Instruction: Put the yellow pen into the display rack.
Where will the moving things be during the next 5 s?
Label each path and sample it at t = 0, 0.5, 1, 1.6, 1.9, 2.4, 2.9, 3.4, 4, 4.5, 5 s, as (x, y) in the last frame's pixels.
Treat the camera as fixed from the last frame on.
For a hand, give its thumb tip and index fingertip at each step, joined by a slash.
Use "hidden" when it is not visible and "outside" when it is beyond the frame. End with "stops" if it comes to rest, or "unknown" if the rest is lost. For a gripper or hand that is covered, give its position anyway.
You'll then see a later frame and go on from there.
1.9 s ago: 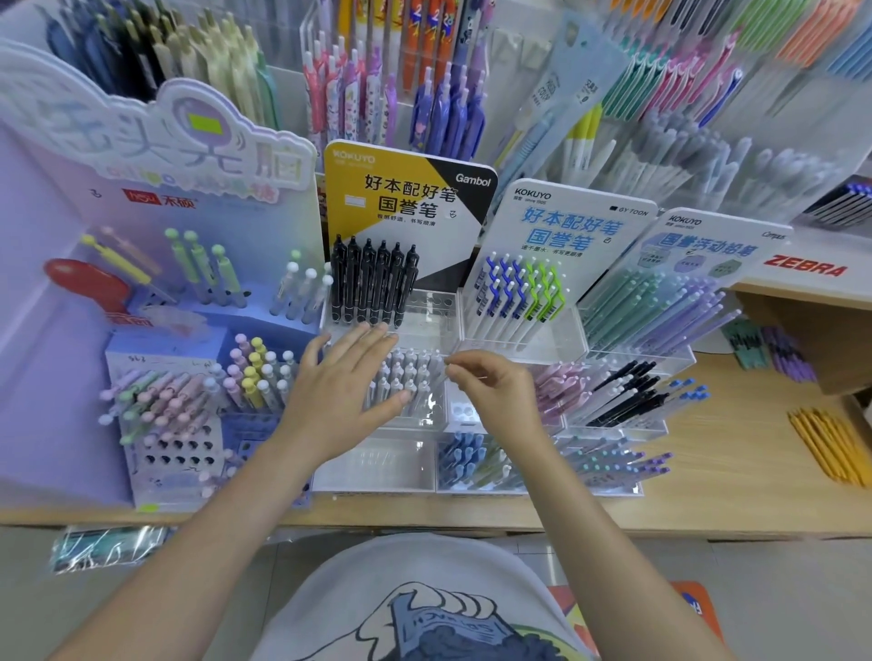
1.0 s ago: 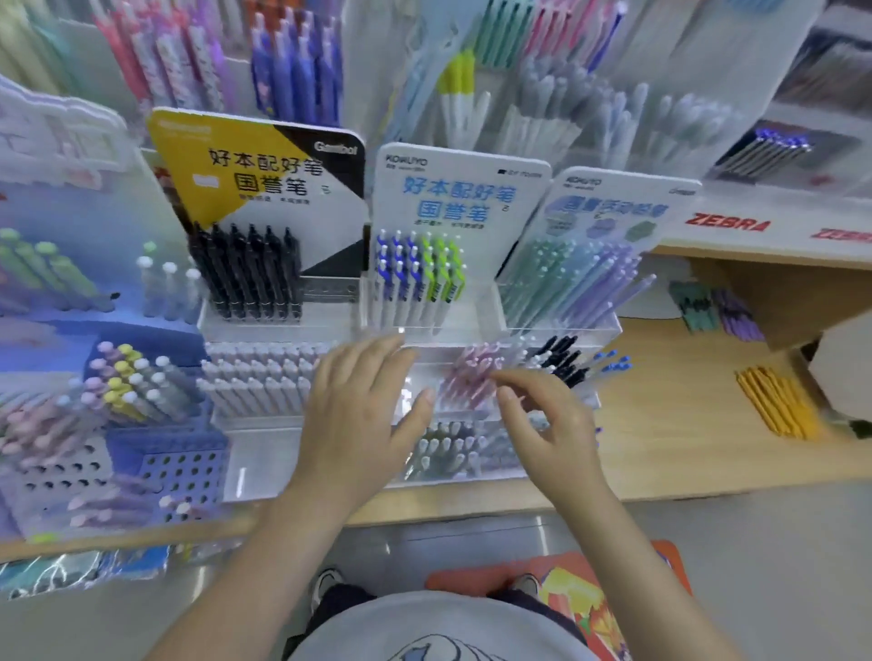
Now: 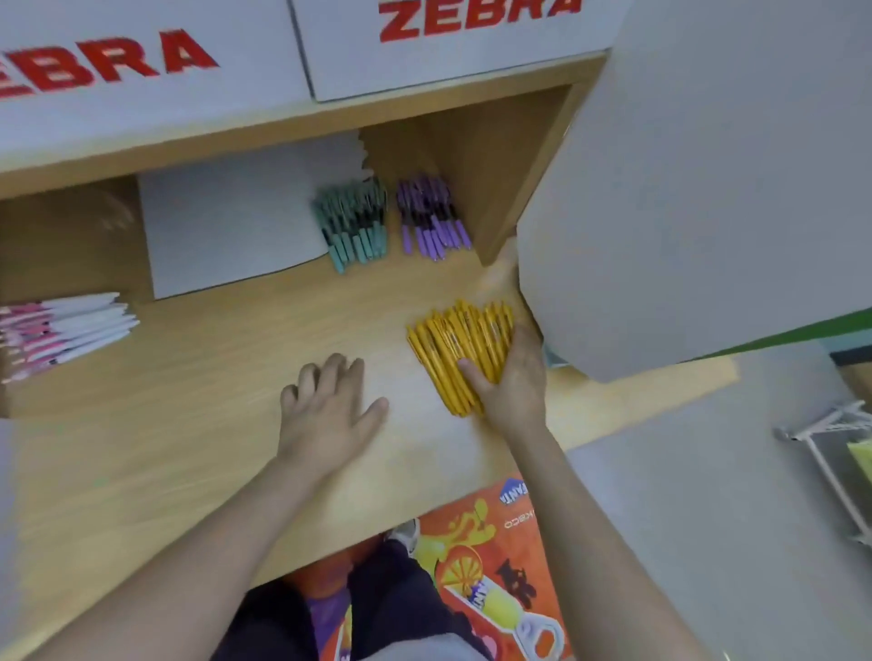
bunch of yellow pens: (461, 353) (391, 382) (398, 373) (405, 379) (396, 389) (245, 461) (22, 625) outside outside outside outside
left hand: (383, 395)/(359, 360) (360, 401)/(336, 387) (382, 386)/(345, 339) (376, 388)/(352, 361) (369, 370)/(369, 377) (266, 425)/(283, 432) (60, 628)/(74, 581) outside outside unknown
right hand: (462, 358)/(515, 329) (389, 382)/(443, 343) (394, 388)/(446, 360) (409, 378)/(420, 372) (380, 400)/(380, 401) (262, 474)/(266, 477) (125, 526)/(132, 522) outside outside outside outside

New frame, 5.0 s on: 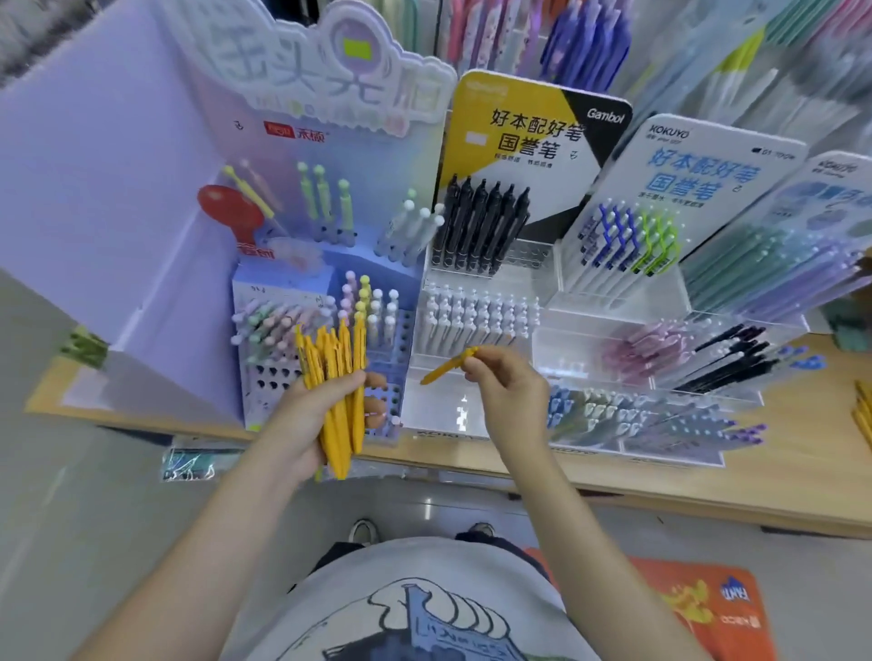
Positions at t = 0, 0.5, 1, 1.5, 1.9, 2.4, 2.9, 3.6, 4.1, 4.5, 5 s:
bunch of yellow pens: (335, 393) (342, 404) (355, 407) (360, 411) (344, 410) (349, 413) (367, 418) (335, 430) (338, 431) (345, 432) (374, 433)
yellow pen: (448, 367) (420, 374) (414, 379) (414, 380) (414, 380) (414, 380) (414, 380) (414, 380) hidden hidden hidden
yellow pen: hidden hidden hidden (465, 360) (442, 372) (427, 378) (426, 379) (424, 381) hidden hidden hidden
yellow pen: hidden hidden hidden hidden hidden hidden (398, 405) (440, 385) (426, 387) (415, 393) hidden
left hand: (363, 377)/(373, 372) (369, 386)/(379, 381) (385, 392)/(393, 387) (390, 394)/(399, 391) (372, 386)/(385, 383) (380, 394)/(386, 395) (405, 407)/(405, 399) (370, 402)/(378, 405) (368, 409)/(381, 403) (375, 407)/(389, 400) (411, 420)/(413, 413)
right hand: (472, 361)/(470, 355) (433, 367)/(431, 365) (428, 370)/(430, 363) (500, 344)/(495, 343) (459, 370)/(454, 363) (434, 375)/(432, 371) (424, 380)/(421, 385) (459, 385)/(454, 384) (440, 390)/(438, 385) (420, 397)/(419, 390) (420, 392)/(409, 397)

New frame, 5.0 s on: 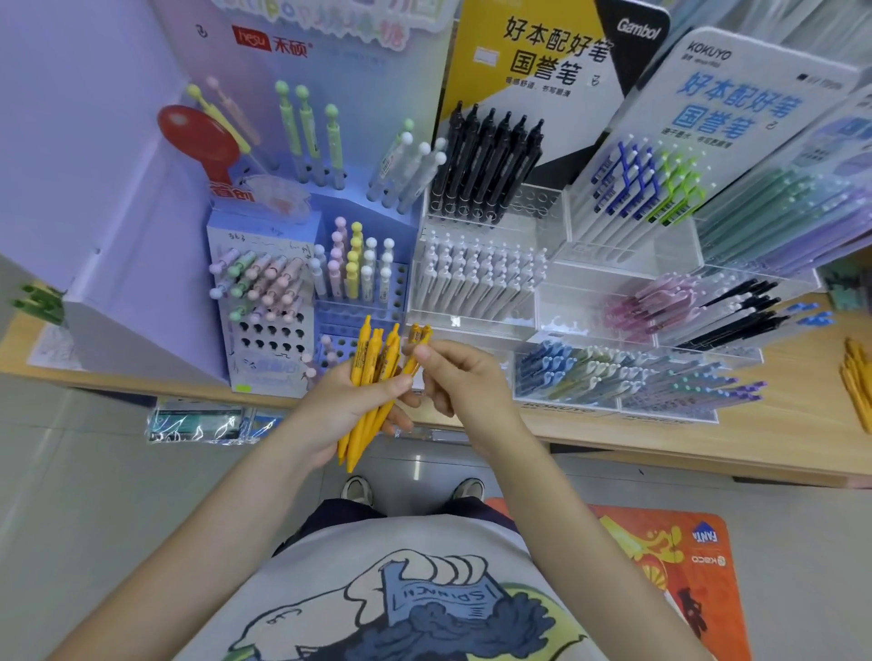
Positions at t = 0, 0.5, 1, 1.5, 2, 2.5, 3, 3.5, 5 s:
bunch of yellow pens: (371, 393) (332, 387) (321, 389) (334, 390) (352, 389) (384, 385) (378, 378) (352, 368) (378, 385)
yellow pen: (399, 386) (450, 352) (424, 361) (408, 364) hidden hidden hidden hidden hidden
yellow pen: hidden hidden hidden hidden hidden (418, 379) (432, 362) (455, 345) hidden
left hand: (411, 379)/(411, 371) (373, 363)/(375, 371) (358, 365)/(358, 368) (369, 366)/(375, 363) (389, 370)/(397, 363) (428, 379)/(421, 370) (422, 352)/(428, 363) (392, 336)/(401, 346) (424, 371)/(428, 370)
right hand: (420, 349)/(407, 354) (473, 345)/(455, 339) (441, 355)/(427, 351) (408, 367)/(406, 362) (436, 364)/(427, 360) (450, 344)/(429, 342) (473, 328)/(442, 327) (477, 338)/(455, 334) (467, 335)/(442, 342)

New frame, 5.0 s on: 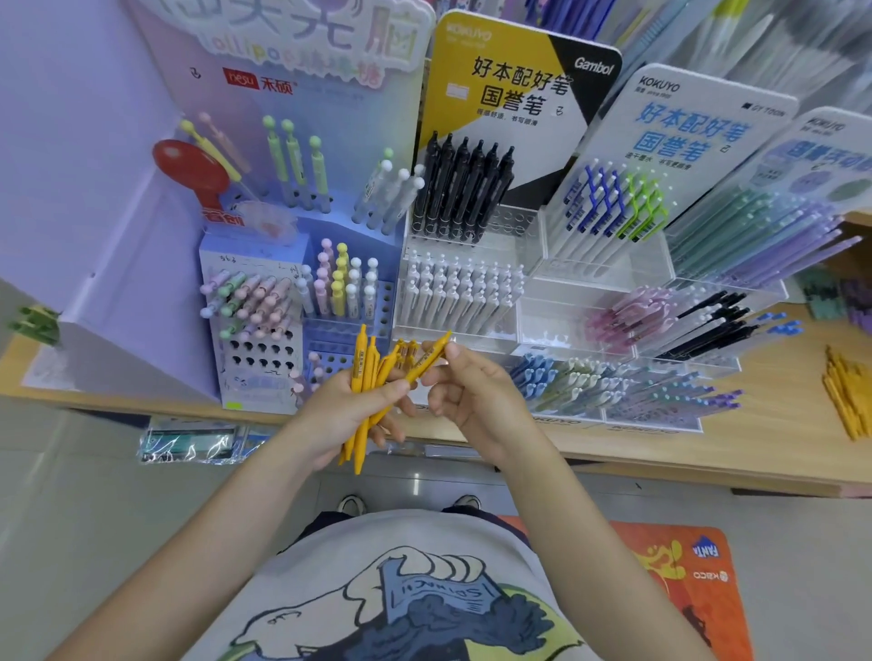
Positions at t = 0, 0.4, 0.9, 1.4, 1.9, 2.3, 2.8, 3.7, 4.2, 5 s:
bunch of yellow pens: (362, 398) (338, 389) (326, 394) (328, 399) (332, 398) (375, 397) (392, 393) (340, 390) (351, 393) (387, 387)
yellow pen: (416, 372) (441, 363) (447, 362) (416, 370) (407, 381) hidden hidden hidden hidden hidden
yellow pen: hidden hidden hidden hidden hidden (407, 376) (440, 363) (432, 351) (422, 353) hidden
left hand: (406, 384)/(411, 383) (382, 364)/(390, 367) (365, 364)/(375, 368) (365, 369)/(375, 373) (364, 371)/(368, 376) (419, 382)/(424, 384) (431, 371)/(436, 364) (373, 362)/(388, 367) (383, 369)/(392, 370) (424, 365)/(423, 377)
right hand: (446, 348)/(422, 355) (489, 344)/(462, 340) (478, 350)/(459, 346) (433, 364)/(421, 359) (415, 382)/(405, 375) (424, 365)/(415, 369) (456, 341)/(439, 342) (445, 346)/(432, 343) (432, 352)/(427, 348) (478, 332)/(453, 335)

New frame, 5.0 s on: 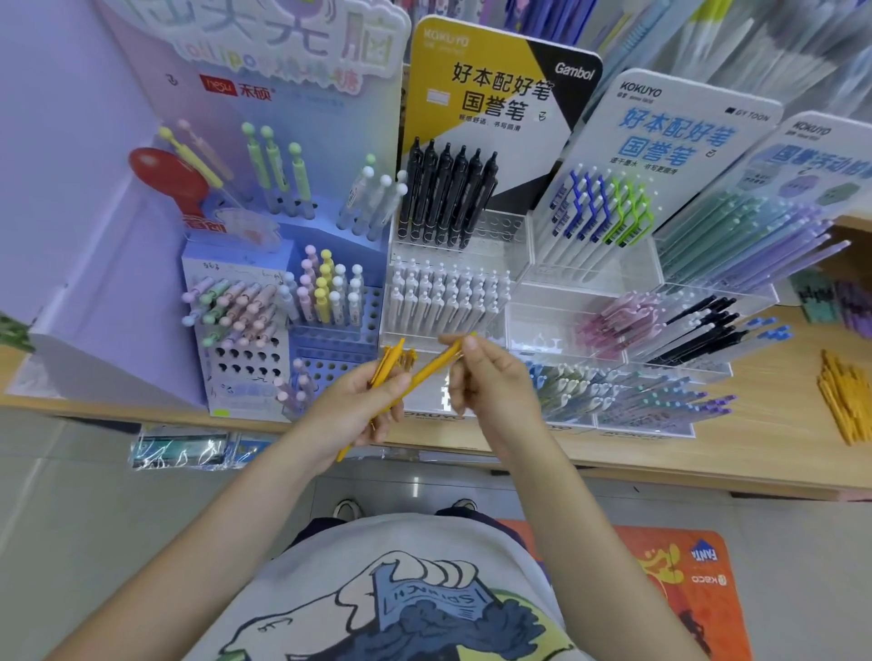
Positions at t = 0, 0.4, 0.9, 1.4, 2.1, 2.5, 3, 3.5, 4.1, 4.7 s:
yellow pen: hidden (337, 393) (336, 399) (342, 404) (449, 377) (420, 386) (406, 391) hidden hidden hidden
left hand: (409, 373)/(409, 385) (353, 350)/(375, 373) (353, 355)/(375, 379) (355, 371)/(366, 386) (402, 409)/(394, 343) (390, 405)/(389, 340) (388, 394)/(385, 337) (616, 388)/(602, 363) (832, 409)/(810, 370) (840, 387)/(821, 381)
right hand: (464, 340)/(438, 343) (472, 355)/(449, 349) (431, 370)/(416, 361) (424, 373)/(430, 373) (477, 372)/(457, 361) (435, 383)/(418, 372) (413, 391)/(410, 386) (685, 376)/(666, 369) (869, 425)/outside (844, 396)/(845, 393)

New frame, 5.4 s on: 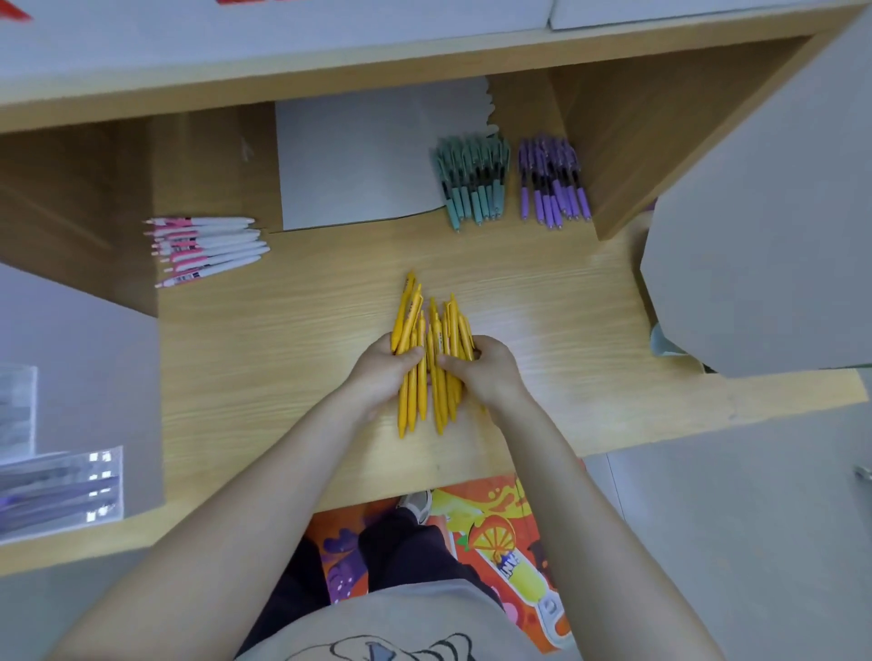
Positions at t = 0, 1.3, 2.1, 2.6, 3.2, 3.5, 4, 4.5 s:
second bunch of yellow pens: (431, 357) (324, 410) (283, 444) (160, 522) outside outside outside outside
left hand: (420, 347)/(427, 341) (336, 393)/(351, 383) (322, 450)/(325, 441) (197, 530)/(211, 510) outside outside outside outside
right hand: (441, 356)/(448, 353) (336, 406)/(321, 399) (268, 333)/(260, 352) (199, 459)/(185, 485) outside outside outside outside

